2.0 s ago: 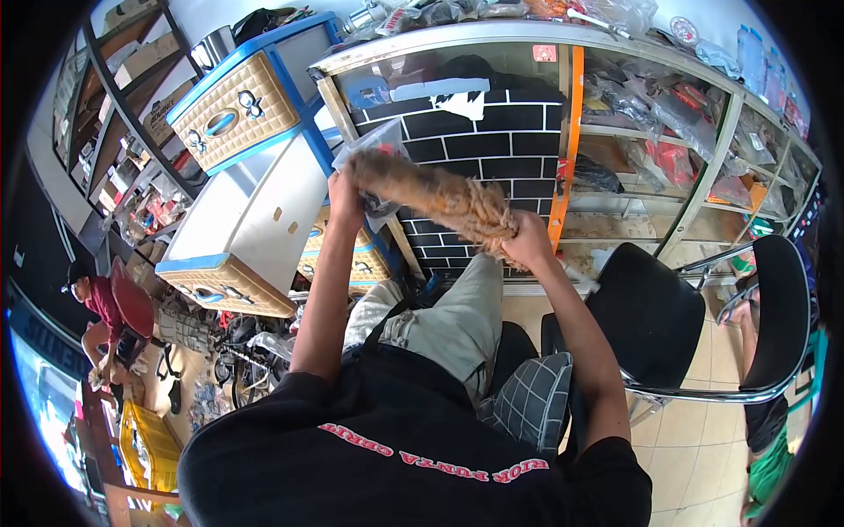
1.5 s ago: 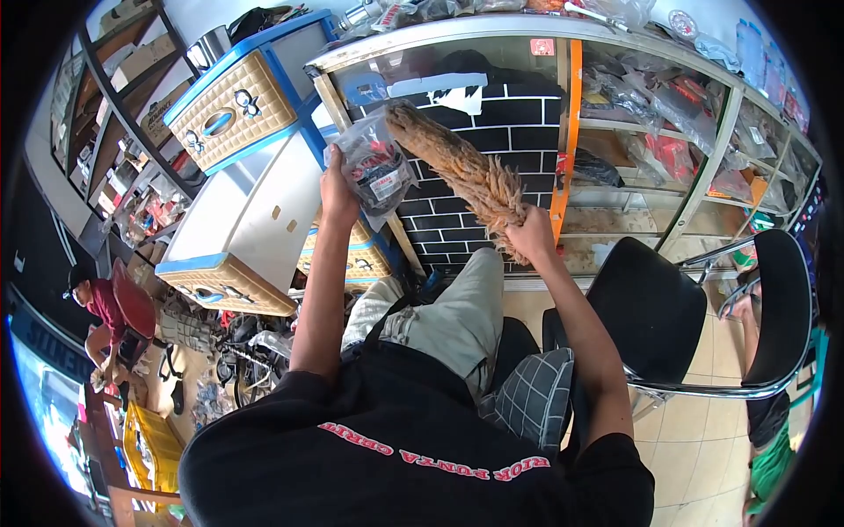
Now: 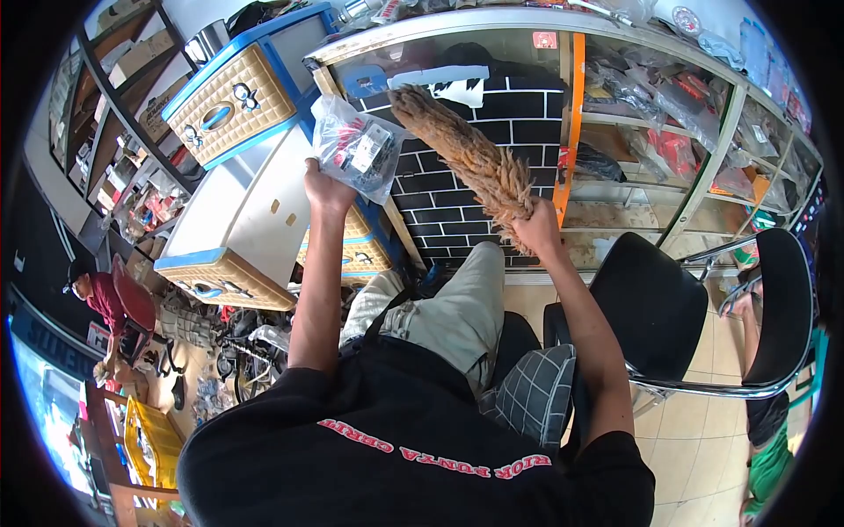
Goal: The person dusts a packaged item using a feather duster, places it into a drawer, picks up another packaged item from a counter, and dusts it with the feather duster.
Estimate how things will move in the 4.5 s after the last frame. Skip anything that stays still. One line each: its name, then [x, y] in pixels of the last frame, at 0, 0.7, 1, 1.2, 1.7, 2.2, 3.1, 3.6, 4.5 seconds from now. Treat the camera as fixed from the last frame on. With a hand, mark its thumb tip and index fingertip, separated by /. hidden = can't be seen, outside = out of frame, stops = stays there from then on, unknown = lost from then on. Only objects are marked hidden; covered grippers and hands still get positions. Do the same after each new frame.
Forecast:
brown feather duster: [468, 154] [467, 167] [452, 171] [451, 170] [444, 193] [448, 177] [485, 146] [441, 188] [442, 184]
clear packet with black ring-shaped part: [357, 146] [353, 144] [355, 147] [360, 148] [373, 139] [372, 146] [380, 142] stops
left hand: [307, 157]/[338, 134] [312, 152]/[339, 132] [311, 152]/[343, 129] [344, 137]/[367, 122] [342, 135]/[385, 133] [348, 135]/[383, 128] [333, 137]/[371, 123] [336, 140]/[376, 131] [346, 138]/[383, 128]

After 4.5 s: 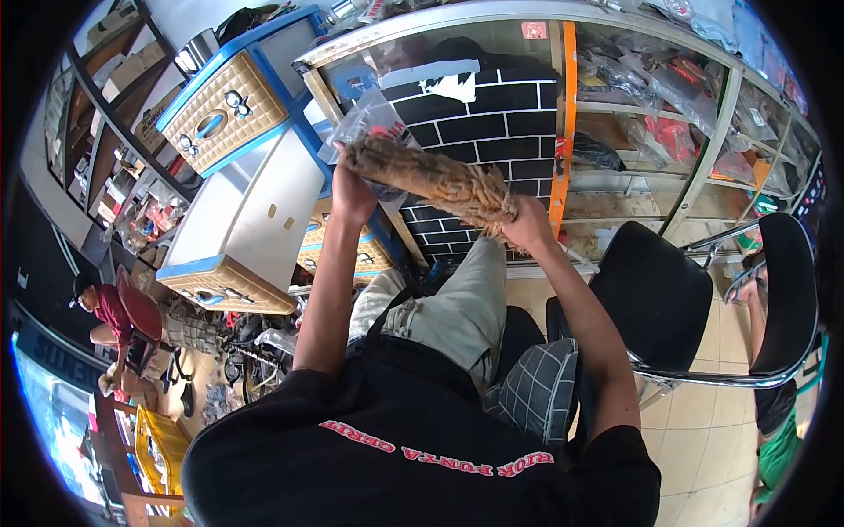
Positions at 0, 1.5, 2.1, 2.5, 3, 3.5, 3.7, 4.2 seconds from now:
brown feather duster: [438, 180] [450, 168] [447, 166] [447, 186] [461, 159] [451, 181] [454, 164] [452, 165]
clear packet with black ring-shaped part: [371, 141] [381, 147] [351, 143] [347, 138] [347, 141] stops
left hand: [338, 140]/[375, 127] [334, 140]/[375, 129] [308, 155]/[340, 126] [306, 154]/[334, 127] [306, 150]/[337, 126] [305, 152]/[333, 128] [306, 153]/[335, 129] [300, 154]/[327, 128]
right hand: [498, 212]/[502, 205] [500, 209]/[509, 204] [498, 209]/[507, 202] [509, 208]/[519, 197] stops

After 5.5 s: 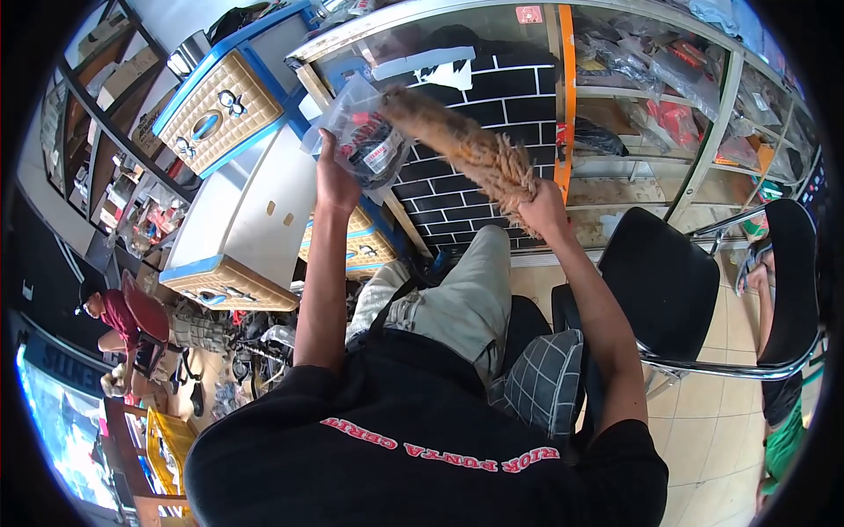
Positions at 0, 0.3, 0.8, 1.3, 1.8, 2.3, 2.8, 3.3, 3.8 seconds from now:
brown feather duster: [467, 148] [444, 172] [442, 178] [445, 165] [458, 155] [482, 144] [449, 162] [458, 154] [448, 172]
clear packet with black ring-shaped part: [363, 138] [365, 139] [369, 148] stops
left hand: [322, 129]/[353, 116] [336, 128]/[368, 124] [335, 127]/[365, 130] [342, 124]/[378, 127] [335, 123]/[366, 116] [328, 127]/[358, 120] [324, 130]/[358, 118] [326, 130]/[364, 118] [323, 127]/[356, 106]

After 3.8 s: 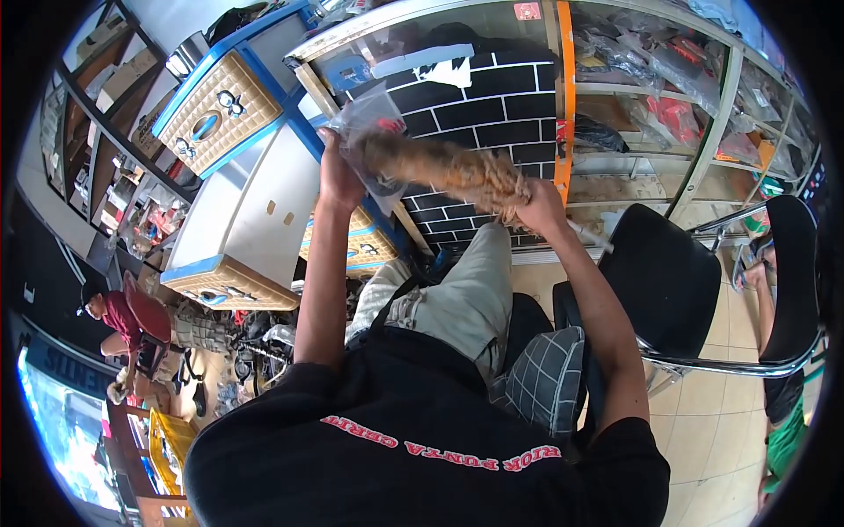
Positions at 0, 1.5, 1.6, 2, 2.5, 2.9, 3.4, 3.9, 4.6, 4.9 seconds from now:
brown feather duster: [448, 170] [464, 158] [470, 151] [445, 198] [486, 222] [499, 223] [502, 229] [502, 216] [508, 223] [505, 227]
clear packet with black ring-shaped part: [372, 146] [352, 137] [295, 126] [208, 160] [230, 199] [266, 192] [288, 184] hidden hidden hidden
left hand: [322, 126]/[355, 105] [292, 133]/[322, 105] [229, 115]/[261, 97] [173, 135]/[193, 131] [210, 187]/[216, 179] [246, 164]/[255, 171] [275, 183]/[273, 169] [245, 175]/[249, 182] outside outside
right hand: [510, 197]/[519, 190] [510, 195]/[519, 190] [515, 199]/[521, 195] [500, 220]/[506, 212] [520, 235]/[524, 229] [525, 240]/[531, 237] [526, 247]/[537, 242] [530, 241]/[539, 235] [540, 247]/[550, 244] [539, 250]/[549, 244]

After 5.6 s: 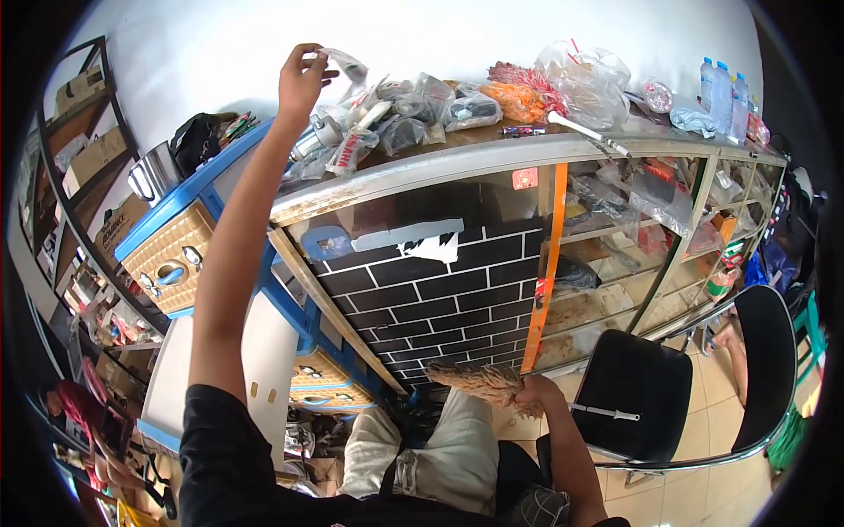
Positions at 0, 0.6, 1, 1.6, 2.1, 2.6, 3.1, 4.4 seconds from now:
brown feather duster: [484, 382] [486, 383] hidden hidden hidden hidden hidden [462, 326]
small clear Yamaha packet with white label: [343, 74] [484, 324] [524, 376] [576, 423] [580, 418] [572, 419] [571, 416] [378, 326]
left hand: [324, 58]/[326, 51] [452, 319]/[476, 304] [518, 378]/[522, 358] [574, 413]/[583, 404] [577, 419]/[581, 401] [567, 415]/[573, 404] [558, 403]/[571, 398] [356, 329]/[370, 318]

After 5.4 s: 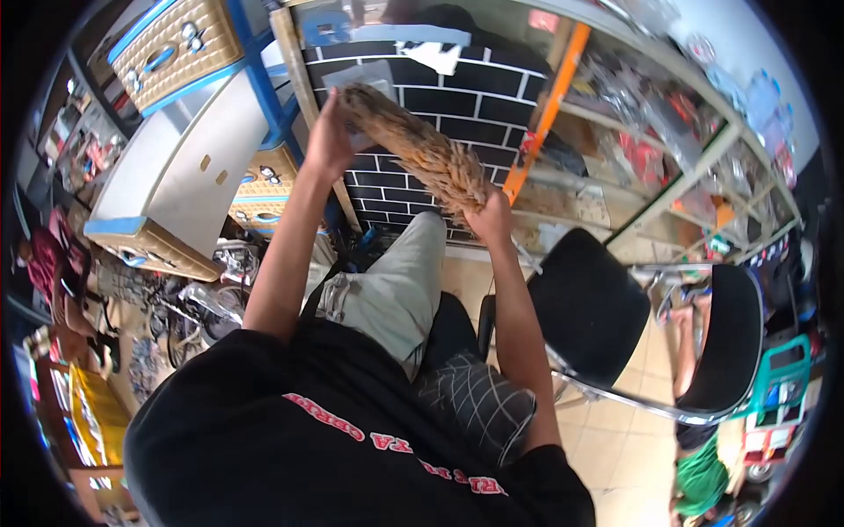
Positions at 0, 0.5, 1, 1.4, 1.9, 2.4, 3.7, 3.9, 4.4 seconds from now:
brown feather duster: [419, 149] [443, 137] [420, 145] [406, 153] [427, 134] [417, 142] [419, 144] [394, 165] [398, 161]
small clear Yamaha packet with white label: [363, 100] [372, 116] [342, 91] [352, 93] [368, 116] [362, 125] [356, 114] [341, 101] [324, 96]
left hand: [333, 91]/[362, 89] [341, 94]/[372, 92] [308, 88]/[352, 78] [318, 92]/[353, 86] [340, 96]/[368, 93] [328, 97]/[365, 92] [333, 99]/[367, 96] [306, 99]/[345, 91] [288, 99]/[325, 82]
right hand: [459, 198]/[470, 184] [464, 196]/[474, 185] [454, 203]/[462, 191] [455, 202]/[462, 192] [451, 201]/[456, 192] [449, 203]/[454, 195] [456, 202]/[460, 192] [449, 205]/[454, 194] [447, 206]/[454, 197]

